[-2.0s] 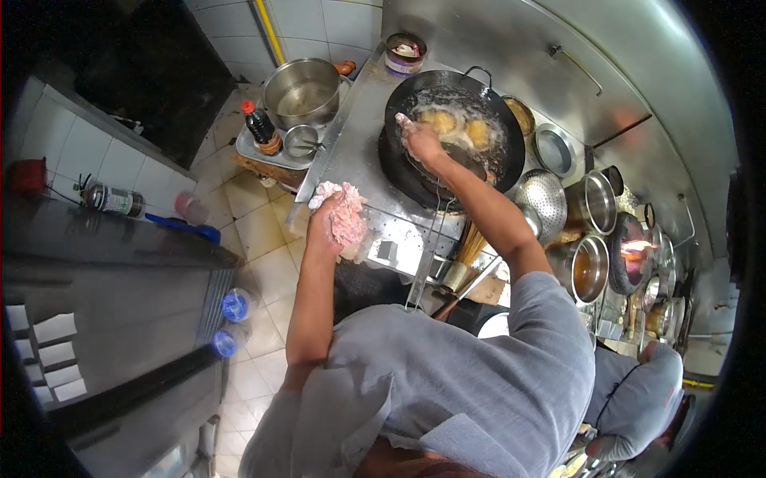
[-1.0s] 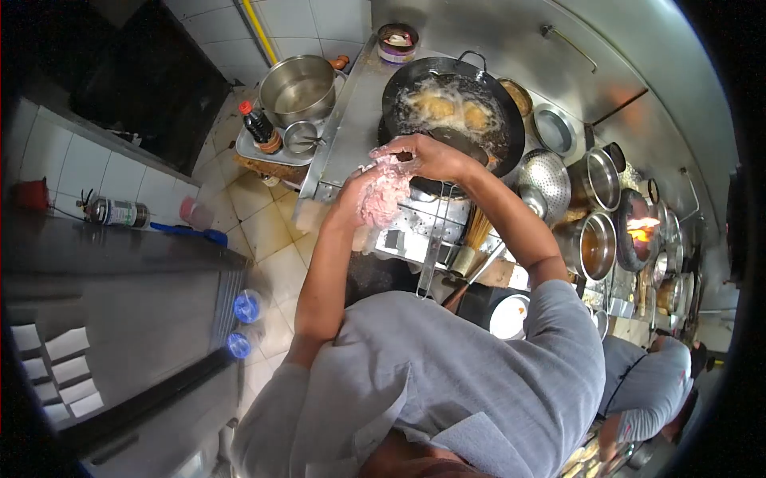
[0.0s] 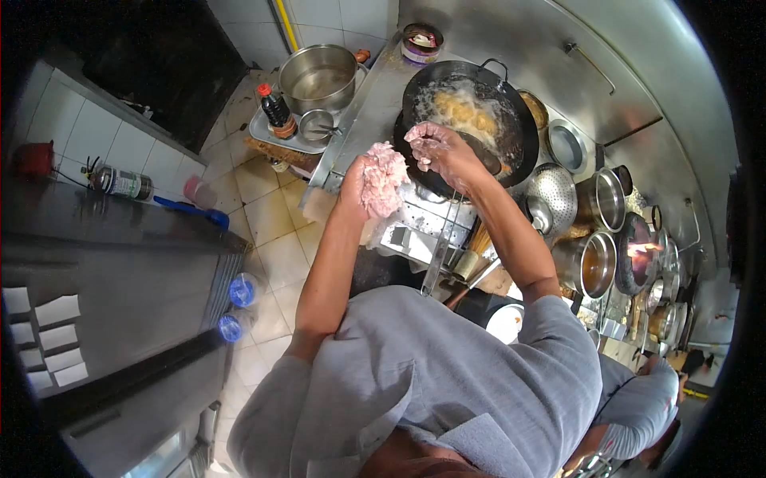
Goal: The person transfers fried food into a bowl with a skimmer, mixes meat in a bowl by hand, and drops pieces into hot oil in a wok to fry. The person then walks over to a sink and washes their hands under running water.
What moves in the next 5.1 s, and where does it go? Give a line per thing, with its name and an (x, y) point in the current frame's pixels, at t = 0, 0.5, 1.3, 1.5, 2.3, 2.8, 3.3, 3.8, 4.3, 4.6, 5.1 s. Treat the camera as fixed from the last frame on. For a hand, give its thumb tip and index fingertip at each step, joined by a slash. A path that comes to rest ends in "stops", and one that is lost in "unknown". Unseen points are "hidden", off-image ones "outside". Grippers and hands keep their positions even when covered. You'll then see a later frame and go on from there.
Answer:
left hand: (372, 157)/(394, 152) (384, 161)/(401, 160) (368, 158)/(383, 150) (366, 160)/(380, 151) (384, 167)/(398, 153) (379, 170)/(394, 155) (359, 161)/(372, 152) (377, 163)/(391, 161) (357, 159)/(375, 154) (356, 162)/(372, 156) (363, 160)/(377, 153)
right hand: (414, 141)/(409, 137) (409, 165)/(406, 161) (469, 146)/(468, 158) (498, 139)/(493, 156) (421, 171)/(418, 151) (416, 170)/(409, 162) (413, 170)/(404, 182) (457, 144)/(444, 162) (487, 141)/(487, 163) (506, 141)/(517, 137) (422, 192)/(426, 167)

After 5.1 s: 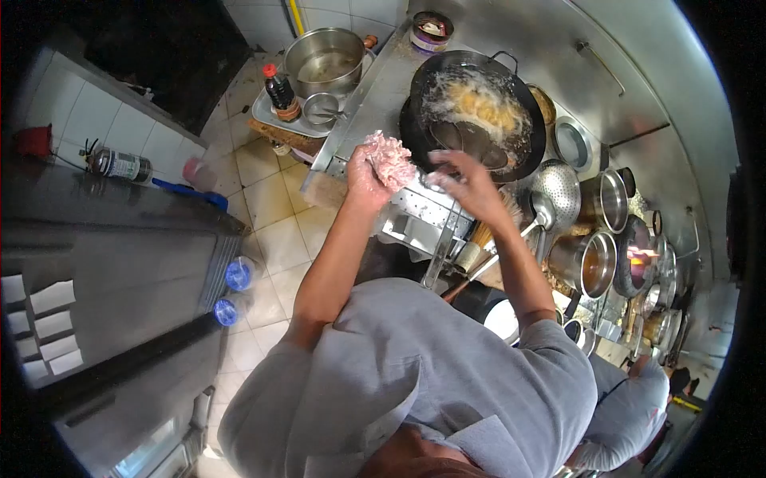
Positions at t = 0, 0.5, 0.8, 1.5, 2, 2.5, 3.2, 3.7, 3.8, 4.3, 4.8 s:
left hand: (372, 145)/(386, 138) (398, 165)/(399, 145) (389, 163)/(406, 145) (384, 157)/(394, 138) (374, 162)/(385, 139) (372, 158)/(382, 139) (387, 157)/(392, 143) (375, 154)/(377, 133) (373, 155)/(374, 132) (365, 152)/(375, 137) (372, 143)/(384, 135)
right hand: (433, 181)/(437, 155) (423, 180)/(420, 167) (430, 171)/(414, 161) (470, 160)/(471, 149) (520, 132)/(528, 143) (495, 132)/(488, 128) (423, 173)/(421, 162) (460, 142)/(454, 160) (460, 145)/(459, 153) (505, 138)/(512, 148) (459, 157)/(464, 153)

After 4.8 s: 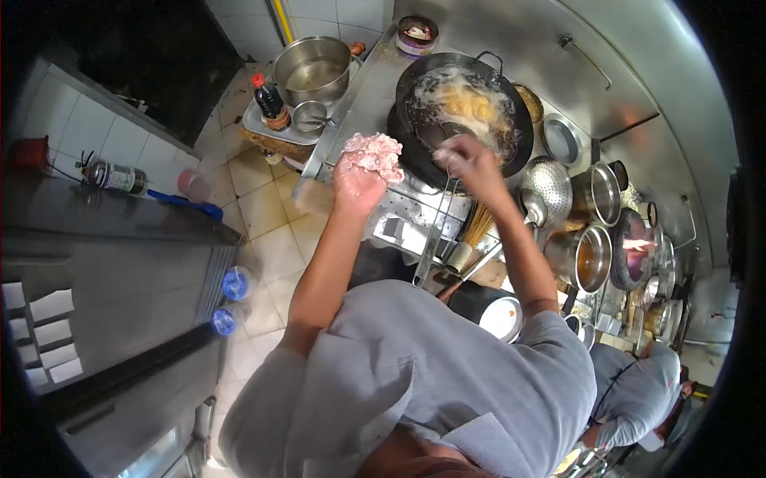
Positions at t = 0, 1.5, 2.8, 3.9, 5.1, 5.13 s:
handful of raw battered meat: (375, 157) (366, 148) (397, 165) (379, 172) (373, 184) (374, 183)
left hand: (355, 147)/(366, 138) (358, 150)/(357, 134) (414, 163)/(414, 152) (385, 165)/(385, 152) (369, 170)/(384, 159) (370, 170)/(384, 159)
right hand: (441, 156)/(446, 152) (440, 149)/(430, 159) (432, 136)/(418, 134) (496, 138)/(504, 141) (403, 159)/(395, 150) (403, 160)/(395, 151)

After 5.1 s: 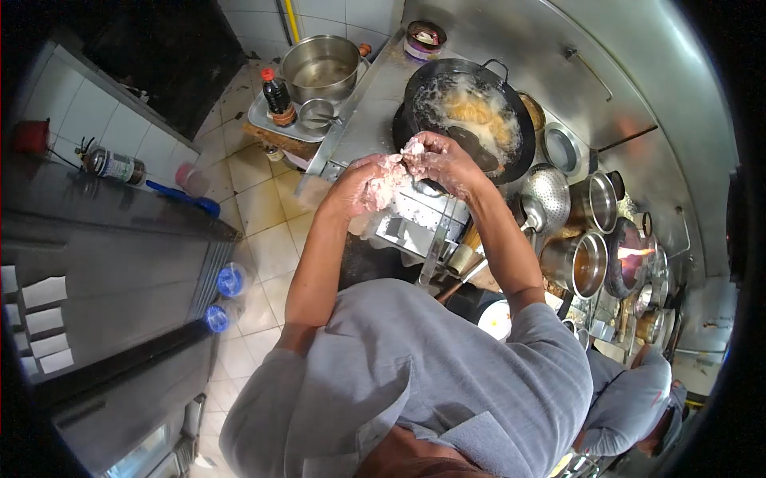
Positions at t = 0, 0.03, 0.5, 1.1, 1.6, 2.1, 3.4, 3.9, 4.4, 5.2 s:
handful of raw battered meat: (385, 182) (386, 181) (398, 175) (374, 172) (349, 177) (348, 171) (374, 166) (379, 168) (394, 164) (387, 164)
left hand: (382, 168)/(396, 158) (383, 168)/(396, 158) (395, 163)/(405, 150) (369, 154)/(382, 151) (337, 161)/(353, 155) (335, 158)/(352, 149) (371, 154)/(378, 140) (359, 157)/(381, 148) (391, 159)/(399, 146) (381, 153)/(385, 147)
right hand: (416, 159)/(409, 149) (416, 159)/(409, 150) (407, 169)/(418, 160) (437, 138)/(436, 142) (410, 108)/(423, 107) (374, 156)/(375, 142) (483, 140)/(482, 161) (528, 114)/(534, 108) (414, 180)/(412, 146) (412, 157)/(405, 154)

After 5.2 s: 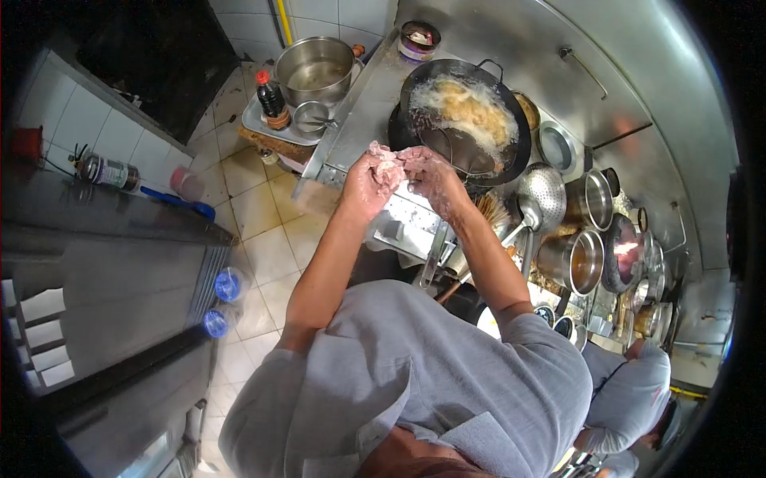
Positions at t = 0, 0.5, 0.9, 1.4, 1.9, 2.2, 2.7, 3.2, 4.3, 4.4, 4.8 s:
handful of raw battered meat: (387, 168) (402, 164) (402, 164) (386, 155) (386, 162) (393, 161) (402, 167) (400, 176) (384, 172) (382, 175) (402, 177)
left hand: (380, 157)/(384, 152) (391, 158)/(394, 145) (395, 162)/(395, 149) (372, 152)/(376, 140) (376, 161)/(381, 142) (382, 163)/(390, 144) (396, 165)/(406, 147) (394, 168)/(397, 157) (373, 168)/(384, 153) (372, 170)/(383, 153) (407, 170)/(409, 158)
right hand: (412, 161)/(404, 158) (418, 169)/(418, 166) (434, 165)/(430, 164) (481, 161)/(474, 167) (502, 143)/(508, 153) (513, 124)/(518, 124) (418, 181)/(420, 158) (421, 173)/(416, 165) (437, 153)/(419, 158) (438, 155)/(423, 156) (430, 163)/(418, 149)

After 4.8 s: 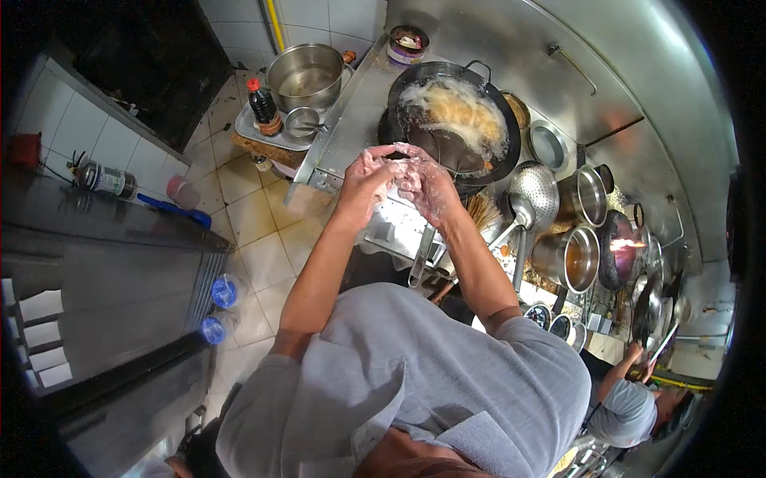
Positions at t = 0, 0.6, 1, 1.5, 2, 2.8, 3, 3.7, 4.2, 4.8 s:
handful of raw battered meat: (385, 176) (358, 165) (341, 181) (344, 174) (366, 169) (380, 183) (386, 184) (371, 169) (370, 166) (384, 164)
left hand: (390, 168)/(392, 157) (359, 155)/(358, 149) (331, 167)/(341, 165) (334, 171)/(344, 160) (377, 179)/(364, 153) (376, 177)/(379, 164) (375, 177)/(383, 165) (362, 166)/(366, 152) (356, 160)/(360, 151) (373, 172)/(378, 149)
right hand: (412, 161)/(401, 148) (423, 153)/(421, 164) (399, 117)/(409, 137) (388, 101)/(383, 105) (379, 168)/(379, 159) (394, 163)/(398, 164) (415, 157)/(410, 166) (450, 156)/(449, 149) (486, 141)/(494, 143) (505, 133)/(509, 132)

